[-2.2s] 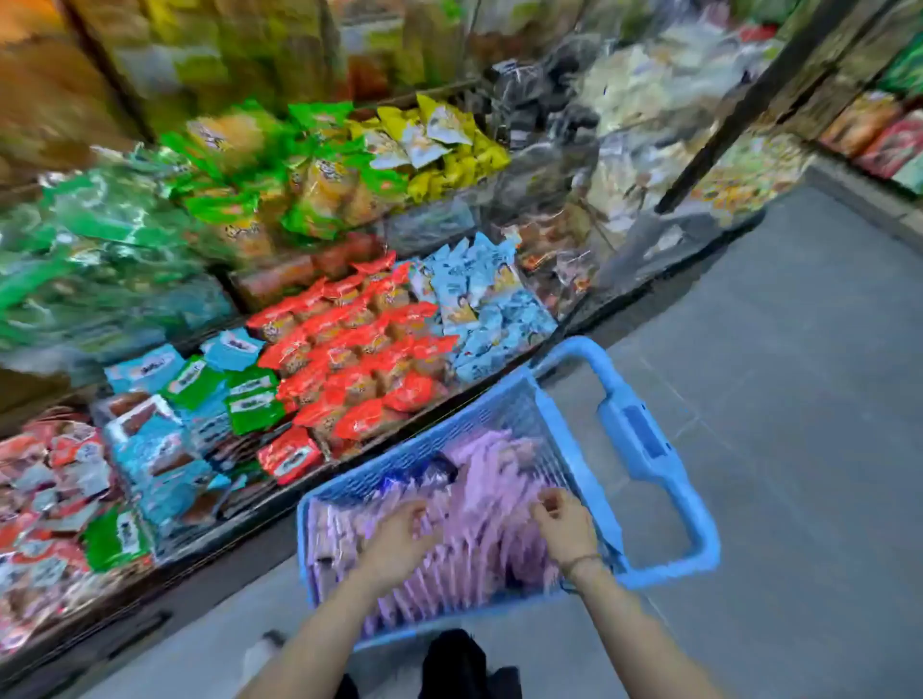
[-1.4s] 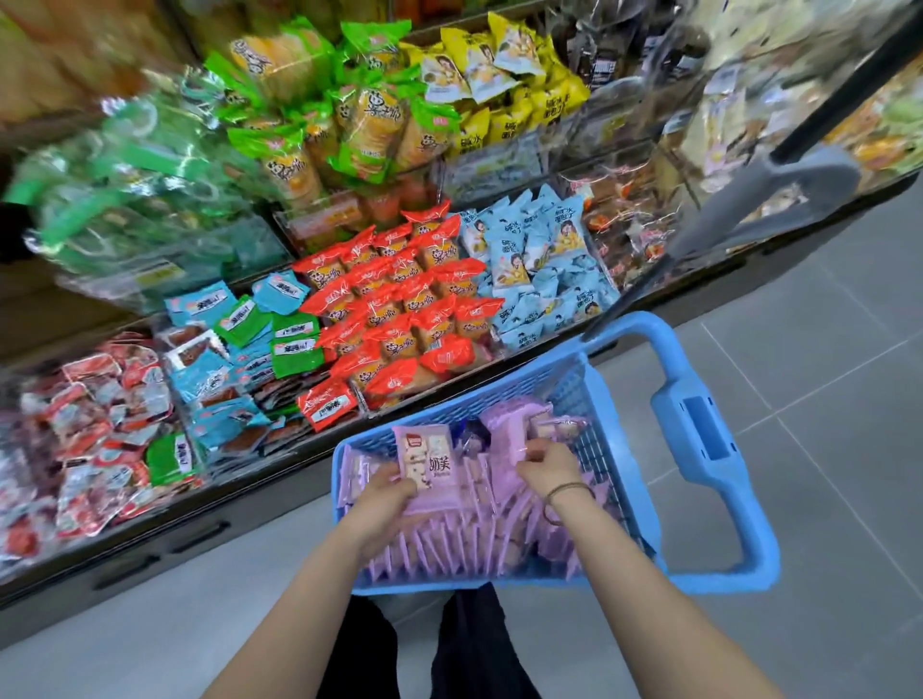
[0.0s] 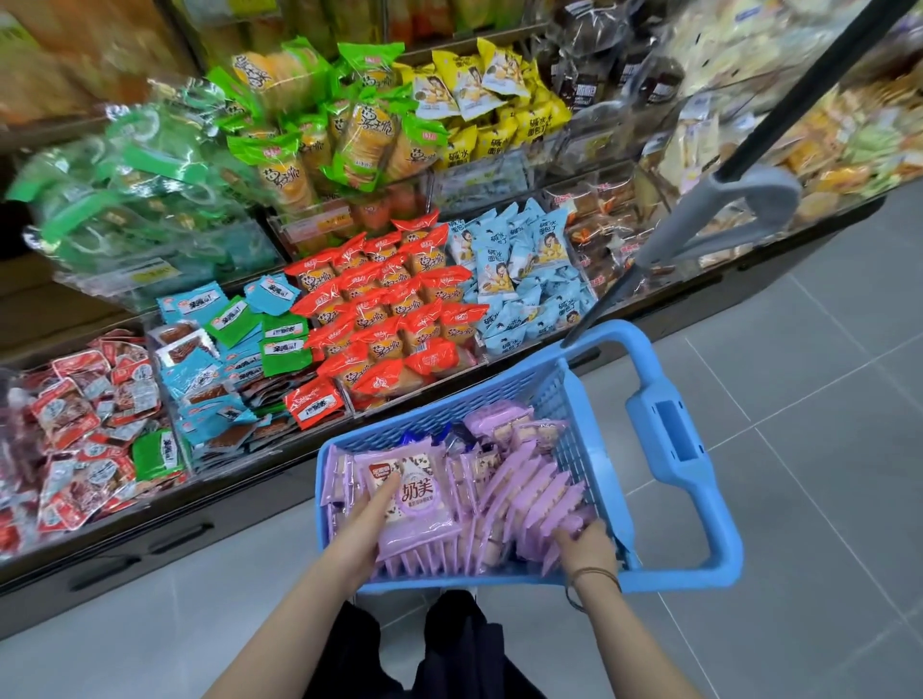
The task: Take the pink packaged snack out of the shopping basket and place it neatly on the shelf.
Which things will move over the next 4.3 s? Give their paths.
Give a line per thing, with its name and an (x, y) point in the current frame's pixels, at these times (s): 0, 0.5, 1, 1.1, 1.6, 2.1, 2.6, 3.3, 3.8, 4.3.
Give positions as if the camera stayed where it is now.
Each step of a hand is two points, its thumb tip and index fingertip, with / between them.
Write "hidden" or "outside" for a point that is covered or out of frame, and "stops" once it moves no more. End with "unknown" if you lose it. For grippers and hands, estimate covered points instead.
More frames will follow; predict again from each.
pink snack packet: hidden hidden hidden hidden (564, 509) (563, 517) (86, 581) outside outside outside
pink snack packet: (568, 530) (472, 470) (456, 475) (439, 476) (399, 514) (304, 530) (23, 620) outside outside outside
pink snack packet: (407, 493) (432, 484) (404, 477) hidden hidden hidden hidden hidden hidden hidden
left hand: (396, 466)/(391, 470) (432, 451)/(417, 454) (422, 460)/(404, 448) (443, 482)/(418, 454) (408, 525)/(390, 495) (306, 542)/(311, 525) (19, 645)/(81, 580) outside outside outside
right hand: (555, 532)/(582, 531) (484, 510)/(477, 470) (462, 493)/(466, 454) (453, 497)/(457, 460) (544, 518)/(548, 523) (538, 533)/(545, 539) (125, 592)/(91, 562) outside outside outside

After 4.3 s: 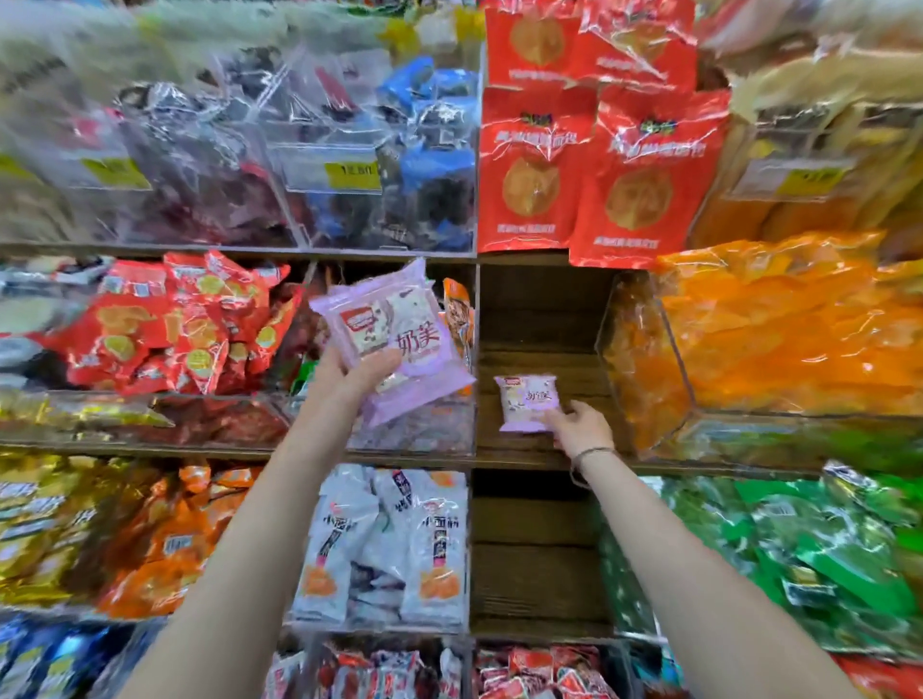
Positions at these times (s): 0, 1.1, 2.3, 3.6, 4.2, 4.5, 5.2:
pink snack packet: (528, 402) hidden (509, 357) stops
pink snack packet: (395, 334) (432, 337) (584, 413) (573, 361) stops
pink snack packet: hidden hidden (438, 340) (452, 337) (538, 398) (516, 430) (512, 417)
pink snack packet: hidden hidden hidden (430, 387) (443, 340) stops
left hand: (402, 354)/(392, 323) (435, 353)/(404, 323) (446, 344)/(429, 322) (413, 302)/(446, 314) (439, 345)/(432, 336) stops
right hand: (539, 415)/(560, 410) (457, 333)/(458, 332) (561, 450)/(570, 414) (462, 365)/(469, 361) (555, 414)/(553, 422) (550, 419)/(542, 433) (524, 381)/(540, 361)

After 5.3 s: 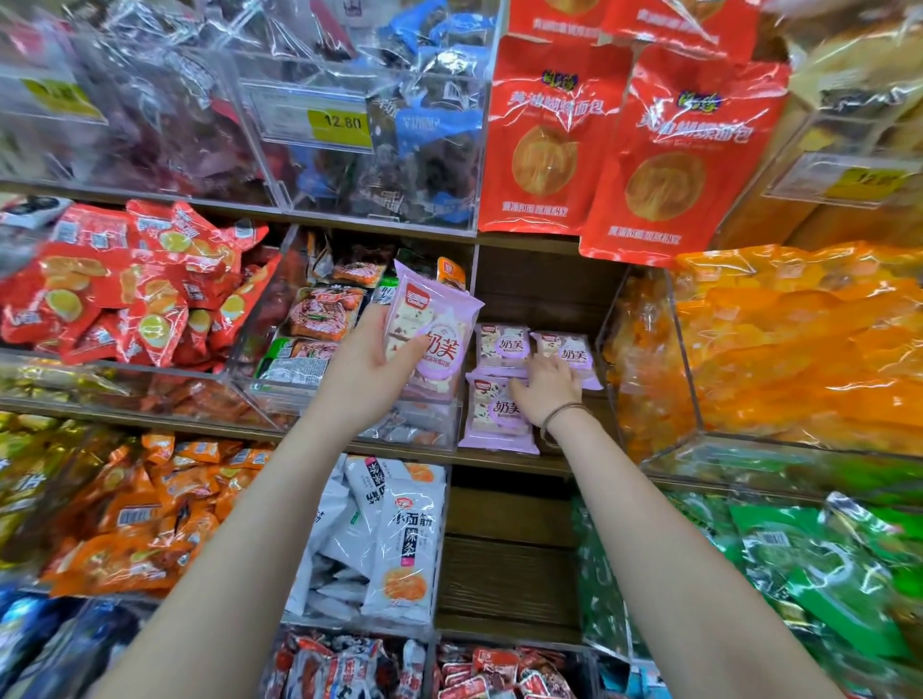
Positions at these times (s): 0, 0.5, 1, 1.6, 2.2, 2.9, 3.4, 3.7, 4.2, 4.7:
pink snack packet: (431, 330) (443, 317) (541, 354) (581, 427) (573, 418) stops
left hand: (424, 333)/(414, 328) (433, 323)/(420, 311) (517, 349)/(497, 325) (476, 385)/(463, 338) (479, 416)/(468, 361) outside outside outside outside outside
right hand: (511, 376)/(522, 364) (493, 358)/(492, 333) (571, 388)/(557, 371) (584, 484)/(620, 451) (559, 477)/(574, 424) outside outside outside outside outside

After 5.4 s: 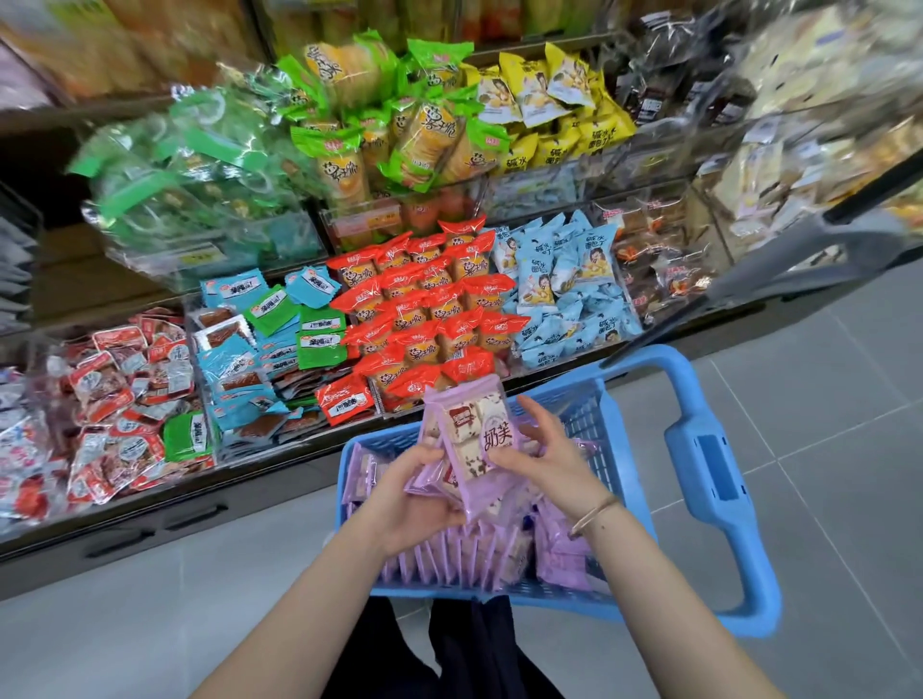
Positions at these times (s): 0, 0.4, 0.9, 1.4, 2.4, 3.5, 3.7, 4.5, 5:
pink snack packet: (480, 440) (527, 422) (524, 429) (41, 487) outside outside outside stops
pink snack packet: hidden (480, 469) (461, 437) (110, 495) outside outside outside outside outside
pink snack packet: hidden (441, 433) (382, 453) (49, 471) hidden hidden hidden outside outside
left hand: (459, 455)/(487, 437) (463, 473)/(479, 449) (365, 444)/(406, 437) (76, 499)/(124, 459) outside outside outside outside outside
right hand: (483, 453)/(507, 396) (523, 428)/(511, 419) (507, 431)/(485, 427) (167, 475)/(170, 455) outside outside outside outside outside

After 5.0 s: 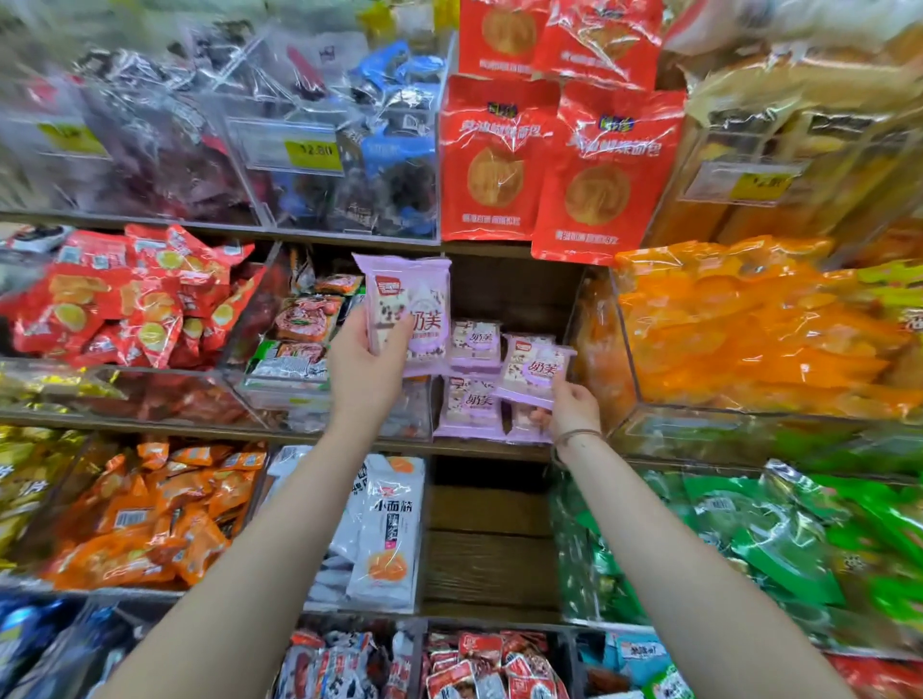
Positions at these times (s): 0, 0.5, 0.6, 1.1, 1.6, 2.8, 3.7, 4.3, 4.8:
pink snack packet: (526, 422) (526, 422) (526, 422) (526, 422) (526, 422) (542, 400) (547, 410) (547, 410) hidden
pink snack packet: (534, 370) (538, 352) (533, 350) (539, 348) (539, 348) (539, 348) (539, 348) (539, 348) hidden
pink snack packet: (407, 311) (442, 317) (442, 316) (445, 317) (508, 355) (476, 331) (476, 331) (476, 331) hidden
left hand: (405, 316)/(404, 328) (436, 326)/(406, 348) (436, 328)/(406, 350) (440, 325)/(410, 337) (434, 372)/(409, 379) (429, 371)/(410, 380) outside outside outside
right hand: (554, 369)/(540, 386) (536, 387)/(544, 361) (531, 387)/(539, 361) (486, 352)/(486, 331) (528, 362)/(523, 376) (521, 423)/(526, 409) outside outside outside

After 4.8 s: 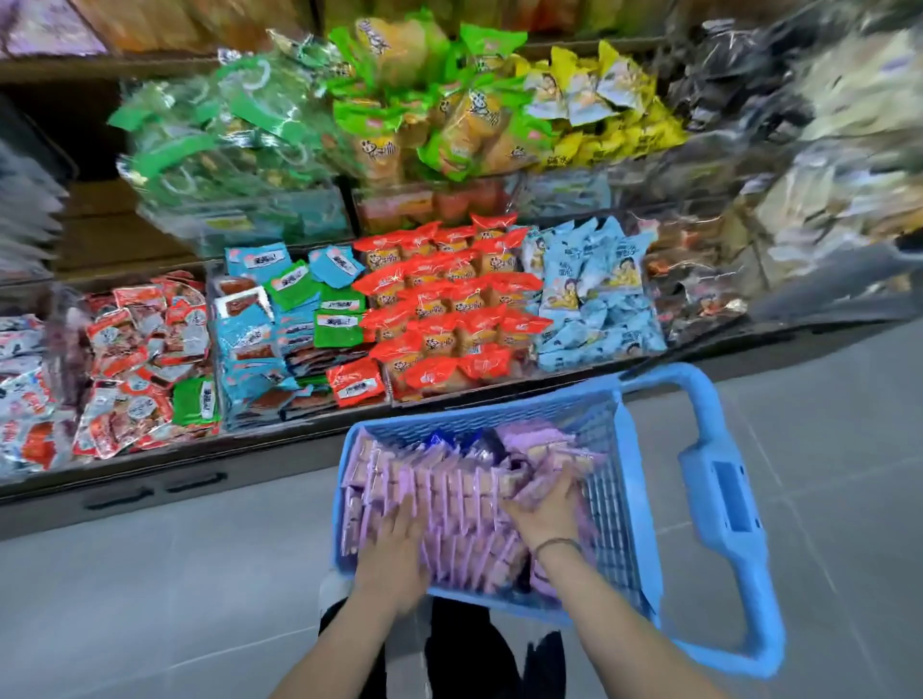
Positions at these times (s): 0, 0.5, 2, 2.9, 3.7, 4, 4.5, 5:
stack of pink snack packets: hidden hidden (485, 502) (432, 508) (396, 525) (375, 516) (191, 491) outside
pink snack packet: hidden hidden hidden (493, 505) (452, 473) (409, 489) (253, 417) (33, 352)
left hand: (422, 558)/(421, 496) (431, 541)/(425, 486) (488, 453)/(506, 467) (438, 508)/(432, 500) (398, 509)/(400, 509) (379, 490)/(401, 481) (191, 500)/(212, 473) outside
right hand: (499, 501)/(568, 463) (462, 499)/(515, 446) (496, 494)/(502, 445) (491, 488)/(474, 484) (456, 509)/(454, 456) (413, 499)/(406, 483) (233, 430)/(258, 406) (44, 374)/(57, 344)

